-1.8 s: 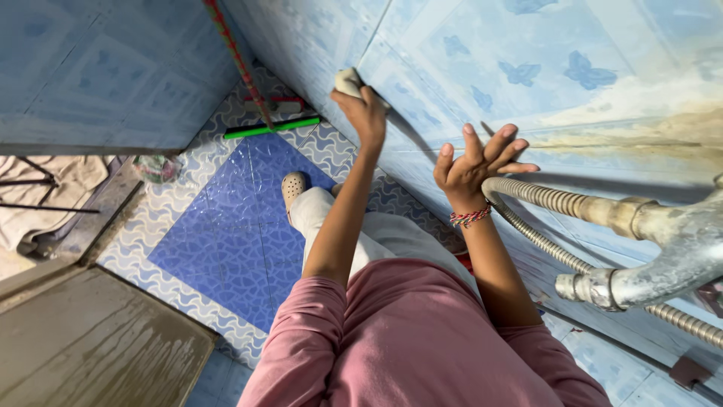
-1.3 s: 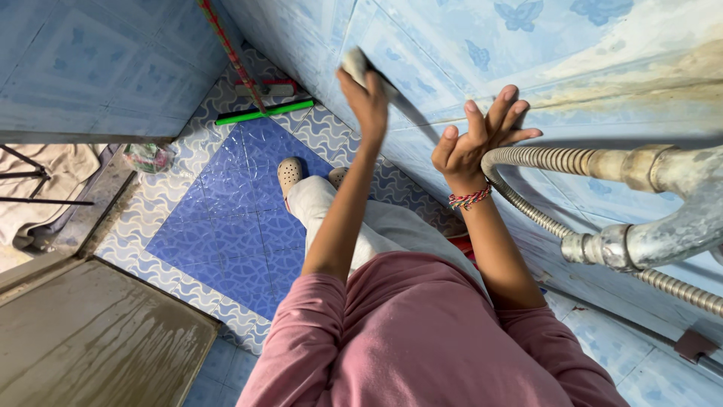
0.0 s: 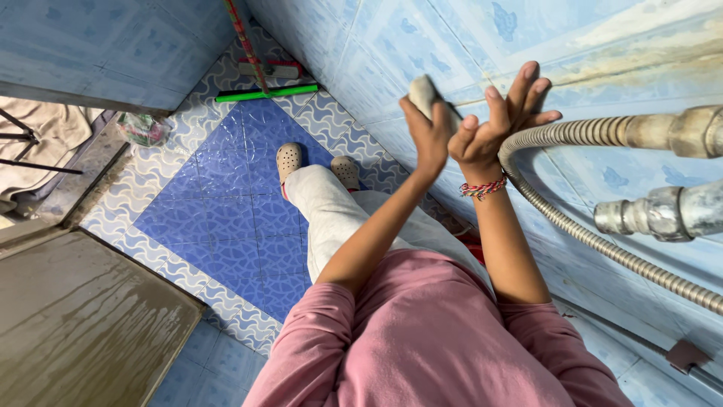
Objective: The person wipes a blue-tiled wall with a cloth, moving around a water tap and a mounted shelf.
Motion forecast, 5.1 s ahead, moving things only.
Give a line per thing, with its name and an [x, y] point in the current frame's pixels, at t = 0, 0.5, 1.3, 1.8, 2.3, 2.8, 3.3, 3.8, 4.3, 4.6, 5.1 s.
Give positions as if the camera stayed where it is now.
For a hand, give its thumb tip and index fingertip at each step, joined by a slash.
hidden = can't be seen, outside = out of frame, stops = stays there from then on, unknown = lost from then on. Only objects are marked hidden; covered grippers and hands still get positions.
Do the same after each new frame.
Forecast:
off-white wiping cloth: [425, 96] [403, 88] [404, 83] [373, 50] [372, 59] [382, 80] [373, 57] [377, 53] [351, 26] [378, 40] [341, 12]
left hand: [435, 102]/[419, 94] [417, 94]/[392, 82] [420, 86]/[394, 76] [385, 52]/[365, 45] [381, 62]/[367, 56] [391, 83]/[379, 76] [384, 62]/[371, 54] [383, 55]/[374, 49] [361, 30]/[352, 24] [387, 35]/[377, 42] [350, 8]/[336, 12]
right hand: [473, 111]/[493, 82] [473, 124]/[488, 96] [454, 120]/[482, 93] [441, 107]/[438, 102] [448, 104]/[440, 97] [445, 105]/[436, 100] [445, 105]/[435, 100] [433, 101]/[422, 97] [443, 93]/[433, 89] [442, 84]/[432, 81] [451, 79]/[442, 74]

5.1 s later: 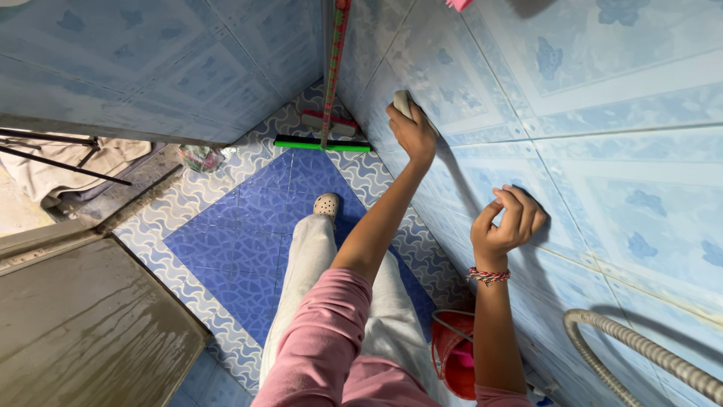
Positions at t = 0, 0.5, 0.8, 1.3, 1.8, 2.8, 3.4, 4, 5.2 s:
off-white wiping cloth: [403, 104] [385, 93] [423, 117] [411, 115] [380, 100] [384, 126] [392, 102] [384, 102] [448, 127]
left hand: [412, 103]/[397, 102] [392, 91]/[383, 92] [432, 115]/[420, 114] [421, 120]/[399, 116] [387, 104]/[376, 102] [392, 126]/[380, 127] [402, 100]/[390, 92] [392, 105]/[383, 103] [459, 128]/[441, 118]

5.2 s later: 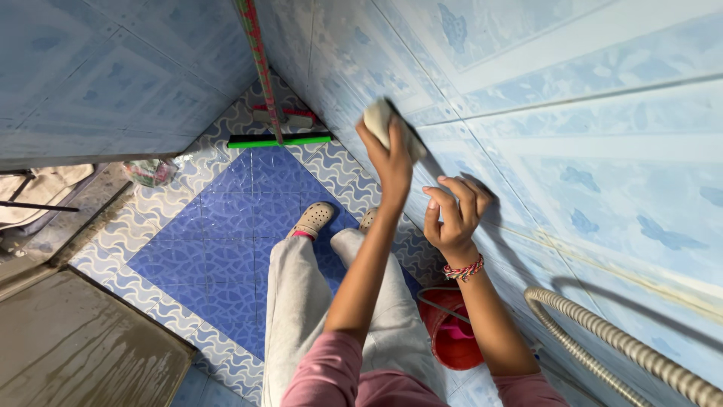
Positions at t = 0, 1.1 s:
off-white wiping cloth: [383, 122] [385, 51]
left hand: [393, 122]/[376, 113] [406, 64]/[363, 36]
right hand: [434, 197]/[428, 190] [453, 220]/[445, 206]

